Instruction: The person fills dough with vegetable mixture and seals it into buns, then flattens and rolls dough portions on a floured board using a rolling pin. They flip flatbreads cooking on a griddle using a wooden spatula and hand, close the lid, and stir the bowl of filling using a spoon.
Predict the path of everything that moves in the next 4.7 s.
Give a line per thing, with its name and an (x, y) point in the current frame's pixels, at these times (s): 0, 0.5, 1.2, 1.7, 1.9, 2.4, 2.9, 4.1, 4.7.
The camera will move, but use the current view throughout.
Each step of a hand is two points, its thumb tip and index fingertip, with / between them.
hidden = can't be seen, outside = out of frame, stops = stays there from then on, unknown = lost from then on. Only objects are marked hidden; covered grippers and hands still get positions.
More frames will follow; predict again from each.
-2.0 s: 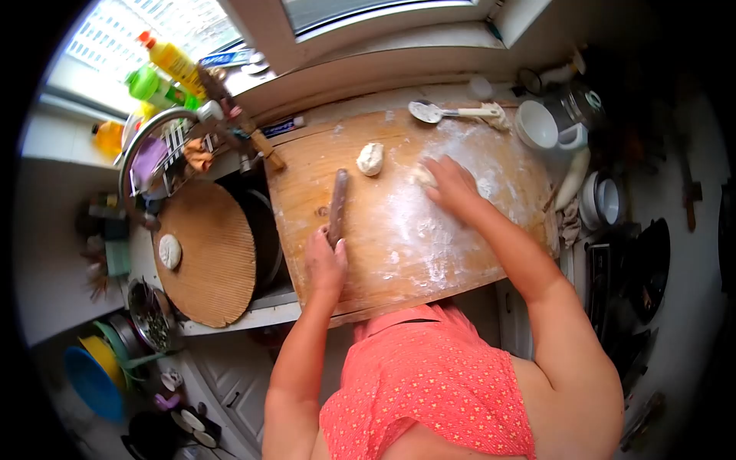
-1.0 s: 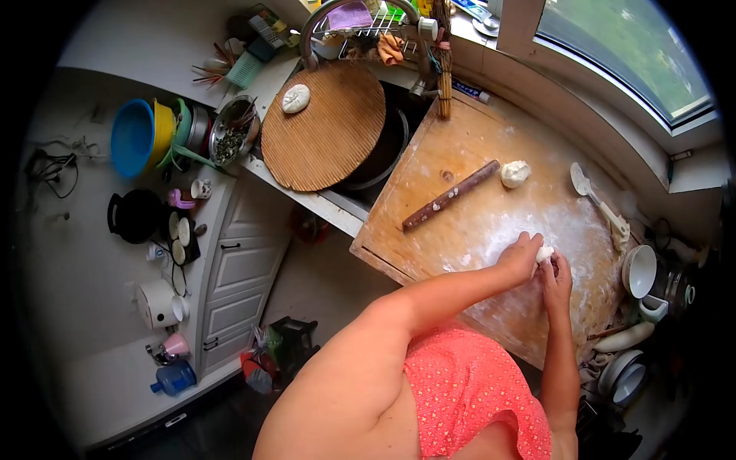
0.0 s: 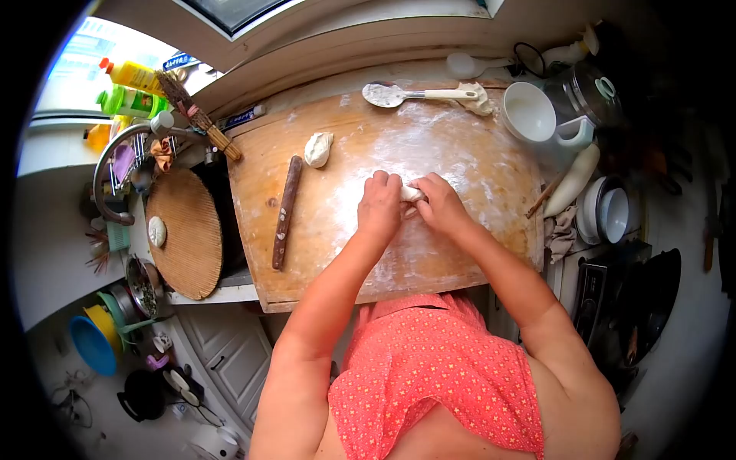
piece of white dough: (411, 194) (414, 191) (406, 200) (399, 195) (401, 199) (394, 205) (392, 200) (315, 232) (397, 217)
left hand: (406, 203)/(399, 183) (407, 203)/(411, 173) (394, 205)/(400, 180) (388, 197)/(397, 171) (400, 214)/(401, 175) (395, 213)/(399, 181) (390, 209)/(395, 185) (316, 228)/(313, 219) (400, 234)/(406, 203)
right hand: (420, 201)/(412, 187) (421, 199)/(417, 185) (417, 202)/(415, 191) (406, 203)/(405, 184) (410, 203)/(404, 189) (402, 210)/(396, 191) (399, 212)/(394, 194) (378, 310)/(348, 292) (444, 220)/(439, 206)

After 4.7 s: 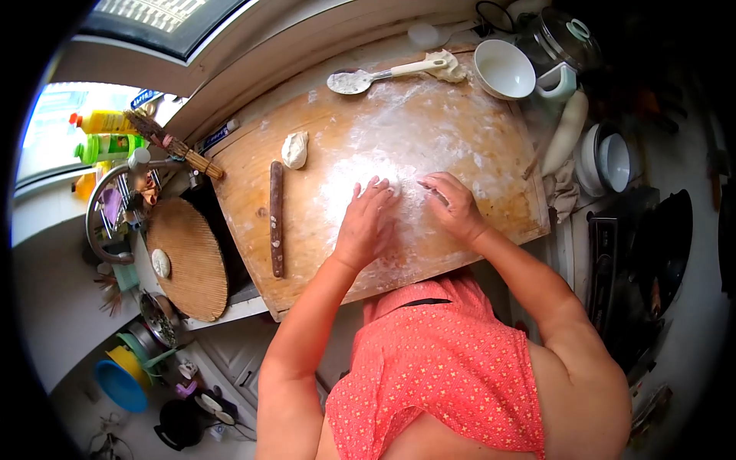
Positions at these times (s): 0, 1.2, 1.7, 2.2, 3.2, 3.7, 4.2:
dark wooden rolling pin: (276, 219) (270, 221) (339, 218) (377, 218) (391, 230) (385, 214) (385, 226)
piece of white dough: (385, 202) (381, 199) (370, 223) (378, 209) (394, 213) (384, 206) (384, 206)
left hand: (391, 219)/(391, 187) (298, 215)/(277, 194) (337, 245)/(331, 228) (380, 251)/(354, 210) (386, 210)/(380, 194) (357, 206)/(334, 172) (375, 254)/(348, 209)
right hand: (435, 197)/(426, 183) (391, 186)/(390, 165) (390, 221)/(387, 187) (402, 248)/(404, 201) (408, 239)/(400, 220) (414, 214)/(410, 187) (411, 252)/(413, 203)

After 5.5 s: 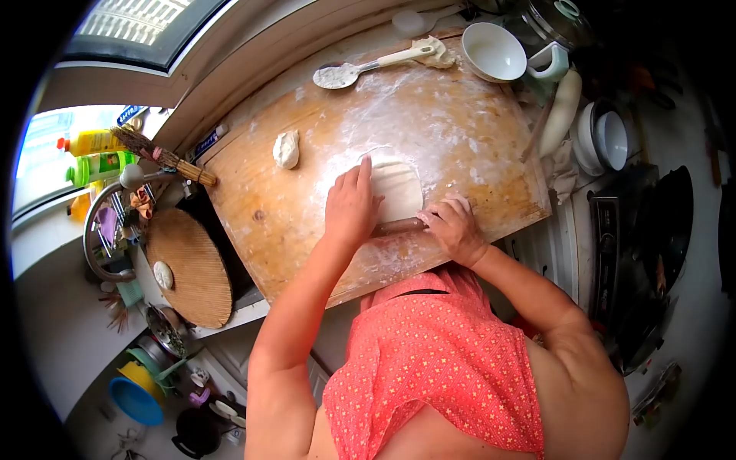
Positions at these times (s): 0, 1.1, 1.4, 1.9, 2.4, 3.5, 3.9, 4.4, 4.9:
dark wooden rolling pin: (399, 227) (378, 195) (366, 167) (390, 169) (405, 205) (346, 204) (342, 194) (369, 246) (325, 204)
piece of white dough: (391, 191) (384, 177) (384, 177) (384, 177) (399, 182) (346, 210) stops
left hand: (374, 195)/(369, 164) (365, 207)/(344, 165) (364, 189)/(332, 151) unknown
right hand: (431, 228)/(422, 214) (404, 180)/(393, 148) (395, 157)/(385, 122) (409, 170)/(412, 122) (433, 209)/(423, 194) (379, 230)/(372, 185) (350, 156)/(347, 113) (410, 269)/(395, 226) (342, 186)/(327, 146)

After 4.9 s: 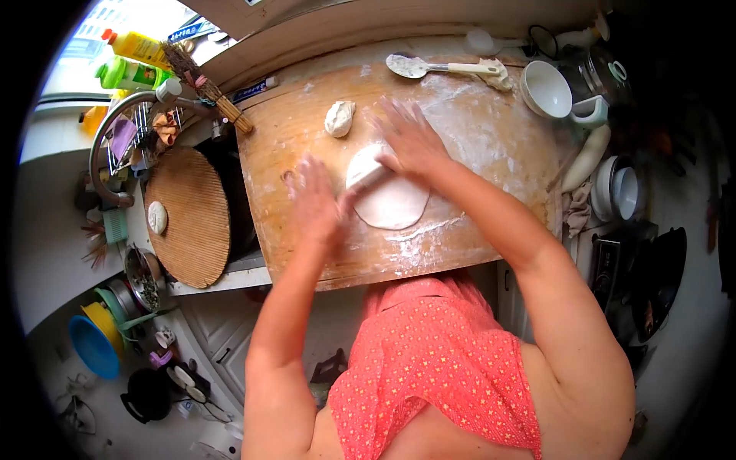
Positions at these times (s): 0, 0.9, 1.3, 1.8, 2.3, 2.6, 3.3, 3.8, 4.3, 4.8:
dark wooden rolling pin: (366, 182) (319, 195) (292, 147) (286, 157) stops
piece of white dough: (389, 189) (384, 189) (386, 189) (374, 196) (310, 230) (329, 238) (306, 265) (316, 261) (300, 247) (297, 276)
left hand: (359, 203)/(327, 172) (304, 231)/(290, 221) (289, 188)/(270, 179) (339, 228)/(338, 214) (315, 215)/(342, 195) (285, 212)/(346, 200) (307, 213)/(342, 197) (378, 252)/(369, 223) (327, 234)/(321, 228) (305, 246)/(307, 235)
right hand: (388, 169)/(384, 127) (401, 175)/(404, 157) (403, 175)/(408, 161) (388, 186)/(391, 173) (347, 224)/(345, 205) (359, 220)/(357, 203) (295, 271)/(283, 259) (354, 227)/(348, 221) (403, 281)/(379, 263) (419, 234)/(399, 203)

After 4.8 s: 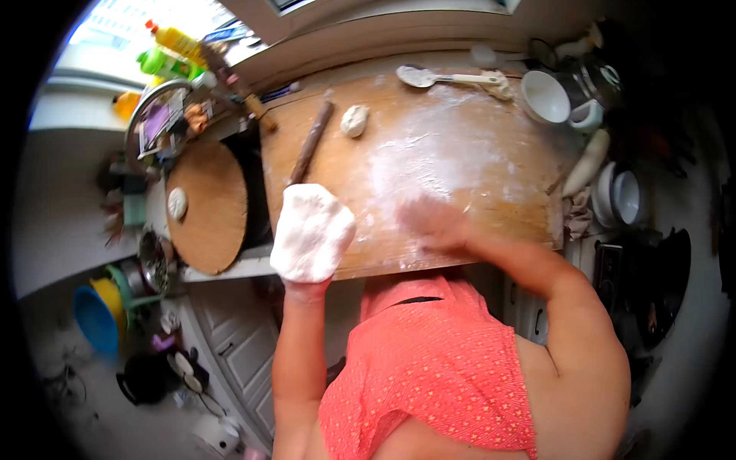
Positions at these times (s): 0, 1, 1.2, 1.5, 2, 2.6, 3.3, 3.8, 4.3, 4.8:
piece of white dough: (312, 233) (220, 321) (203, 338) (192, 346) (173, 327) (168, 303) (167, 301) (165, 306) (155, 301) (150, 285)
metal spoon: hidden hidden hidden hidden (171, 249) (170, 254) (173, 258) (171, 259) (161, 256) (156, 275)
left hand: (322, 210)/(324, 201) (196, 318)/(202, 304) (187, 341)/(191, 323) (183, 344)/(181, 332) (167, 321)/(166, 317) (164, 298)/(163, 295) (162, 295)/(161, 294) (159, 301)/(159, 298) (149, 296)/(148, 293) (145, 283)/(140, 275)
right hand: (430, 229)/(412, 198) (219, 299)/(213, 289) (199, 306)/(197, 297) (177, 266)/(177, 261) (173, 248)/(178, 242) (170, 255)/(174, 253) (172, 257)/(175, 258) (170, 256)/(175, 261) (161, 252)/(165, 257) (164, 269)/(156, 272)

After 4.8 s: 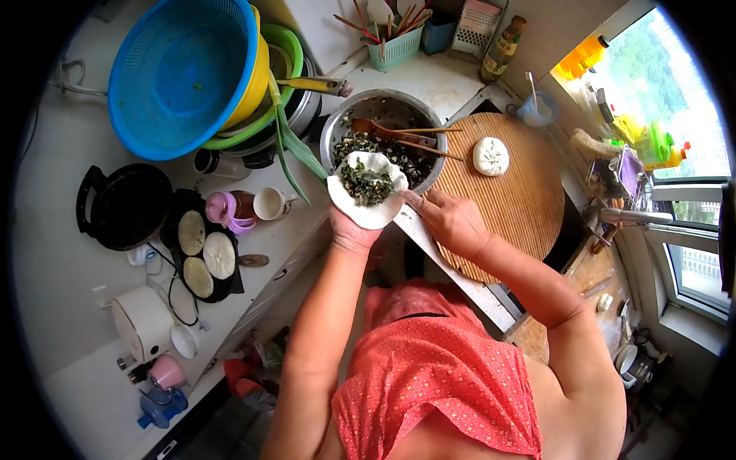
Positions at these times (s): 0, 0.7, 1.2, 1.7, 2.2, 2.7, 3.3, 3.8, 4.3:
piece of white dough: (367, 191) (362, 223) (363, 224) (363, 225) (363, 224) (364, 222) (371, 199) (370, 197) (354, 221)
metal spoon: (393, 191) (368, 159) (410, 185) (402, 180) (393, 180) (386, 172) (397, 163) (398, 197) (421, 171)
left hand: (348, 166)/(371, 157) (345, 201)/(364, 193) (348, 200)/(366, 195) (349, 202)/(365, 197) (350, 201)/(362, 200) (349, 197)/(364, 194) (350, 172)/(372, 161) (349, 177)/(371, 167) (333, 199)/(360, 190)
right hand: (428, 212)/(406, 194) (399, 176)/(381, 166) (420, 197)/(409, 187) (419, 181)/(408, 181) (402, 182)/(395, 179) (403, 177)/(390, 173) (429, 183)/(413, 170) (434, 213)/(415, 192) (431, 177)/(431, 179)

